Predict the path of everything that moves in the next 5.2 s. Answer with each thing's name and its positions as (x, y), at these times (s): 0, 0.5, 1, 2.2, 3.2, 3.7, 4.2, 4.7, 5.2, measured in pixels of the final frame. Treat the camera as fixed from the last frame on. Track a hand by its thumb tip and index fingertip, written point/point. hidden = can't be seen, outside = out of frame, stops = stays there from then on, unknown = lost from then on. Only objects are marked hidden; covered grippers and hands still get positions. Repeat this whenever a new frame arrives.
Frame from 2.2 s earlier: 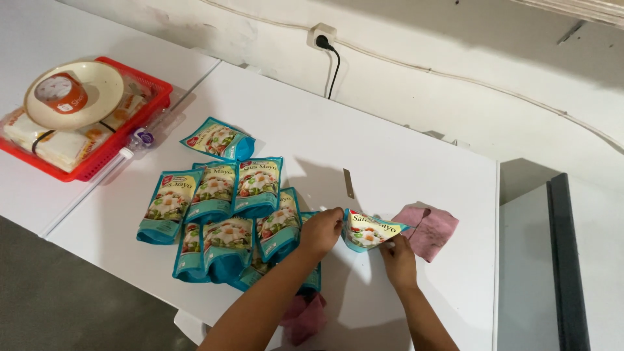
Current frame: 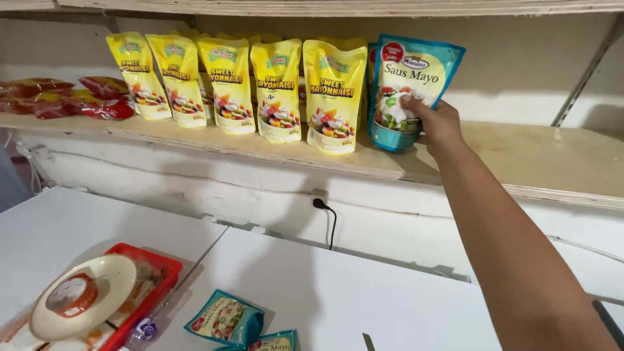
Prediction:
teal Saus Mayo pouch: (408, 95) (390, 97) hidden hidden hidden hidden hidden hidden hidden
right hand: (407, 96)/(417, 101) (402, 98)/(431, 94) outside outside outside outside outside outside outside

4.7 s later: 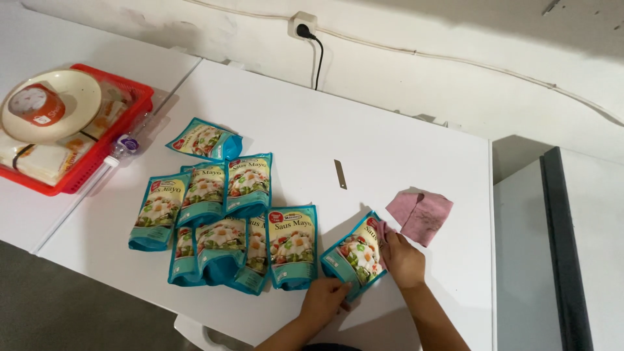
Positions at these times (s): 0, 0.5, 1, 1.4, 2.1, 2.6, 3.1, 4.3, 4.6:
teal Saus Mayo pouch: (359, 255) (359, 264) (365, 263) (359, 268) (365, 267) (361, 273) (362, 283) (366, 294) (405, 291)
pink wiping cloth: (383, 237) (389, 252) (335, 273) (365, 235) (329, 252) (347, 248) (384, 233) (413, 315) (486, 311)
left hand: (348, 287)/(347, 302) (338, 285)/(339, 299) (337, 294)/(336, 301) (340, 292)/(338, 305) (327, 279)/(336, 290) (327, 282)/(326, 297) (344, 283)/(335, 289) (373, 257)/(366, 238) (417, 278)/(422, 279)
right hand: (385, 241)/(390, 228) (390, 245)/(382, 243) (339, 283)/(333, 276) (364, 241)/(365, 235) (330, 273)/(320, 267) (362, 264)/(345, 255) (387, 242)/(380, 234) (417, 327)/(408, 316) (493, 317)/(484, 302)

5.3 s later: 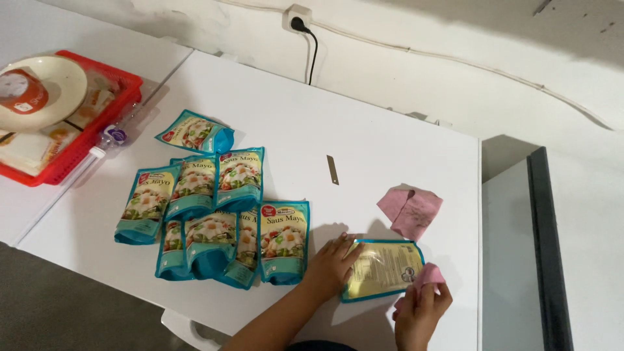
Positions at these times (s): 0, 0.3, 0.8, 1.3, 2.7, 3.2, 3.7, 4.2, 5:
teal Saus Mayo pouch: (382, 268) (375, 270) (358, 272) (359, 280) (370, 275) (364, 279) (361, 272) (346, 258) (364, 276)
pink wiping cloth: (425, 281) (409, 260) (372, 220) (365, 251) hidden (370, 226) (407, 290) (405, 261) (398, 255)
left hand: (352, 266)/(361, 242) (352, 293)/(354, 262) (357, 225)/(357, 216) (352, 239)/(354, 238) (348, 239)/(346, 238) (356, 235)/(350, 238) (354, 233)/(346, 246) (305, 231)/(308, 250) (348, 274)/(353, 262)
right hand: (411, 293)/(423, 278) (396, 288)/(397, 263) (365, 242)/(365, 222) (362, 270)/(359, 257) (343, 318)/(333, 303) (365, 245)/(364, 229) (414, 315)/(404, 297) (407, 263)/(423, 248) (383, 269)/(381, 260)

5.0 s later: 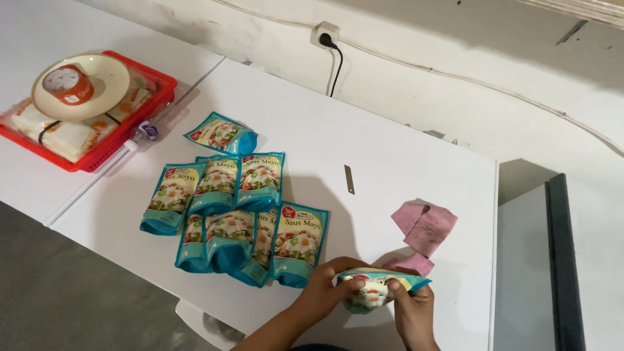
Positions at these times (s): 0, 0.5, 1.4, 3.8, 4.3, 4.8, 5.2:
teal Saus Mayo pouch: (375, 289) (369, 296) (363, 293) outside outside outside hidden
left hand: (361, 284)/(365, 273) (354, 296)/(360, 281) (358, 290)/(361, 279) unknown
right hand: (394, 284)/(392, 275) (387, 293)/(381, 281) (376, 300)/(376, 273) outside outside (378, 168)/(375, 153) (309, 262)/(319, 237)

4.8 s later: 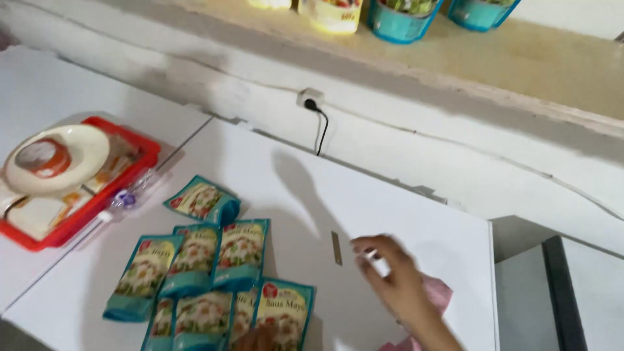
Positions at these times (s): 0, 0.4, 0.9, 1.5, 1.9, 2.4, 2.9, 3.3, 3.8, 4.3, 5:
teal Saus Mayo pouch: (283, 317) (288, 321) (330, 349) (327, 348) (329, 346) outside outside outside outside outside outside
pink wiping cloth: (402, 345) (402, 345) (400, 336) outside outside outside (370, 334) (317, 336) (341, 332) (363, 328) (370, 343)
left hand: (266, 329)/(269, 317) (286, 346)/(280, 318) outside/(326, 346) outside outside outside outside outside outside outside outside
right hand: (363, 263)/(360, 244) outside/(306, 320) outside/(377, 348) outside outside outside outside/(353, 339) outside outside (350, 348)/(347, 335) outside

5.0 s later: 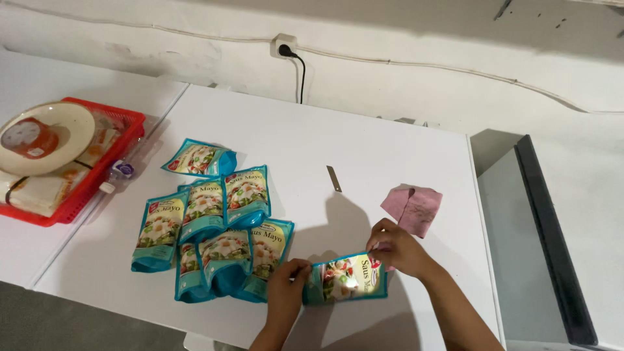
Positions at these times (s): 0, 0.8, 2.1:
pink wiping cloth: (382, 255) (334, 300) (348, 267)
left hand: (307, 270)/(310, 267) (323, 309)/(320, 299) (321, 313)/(324, 323)
right hand: (374, 256)/(369, 254) (341, 299)/(334, 288) (344, 270)/(343, 263)

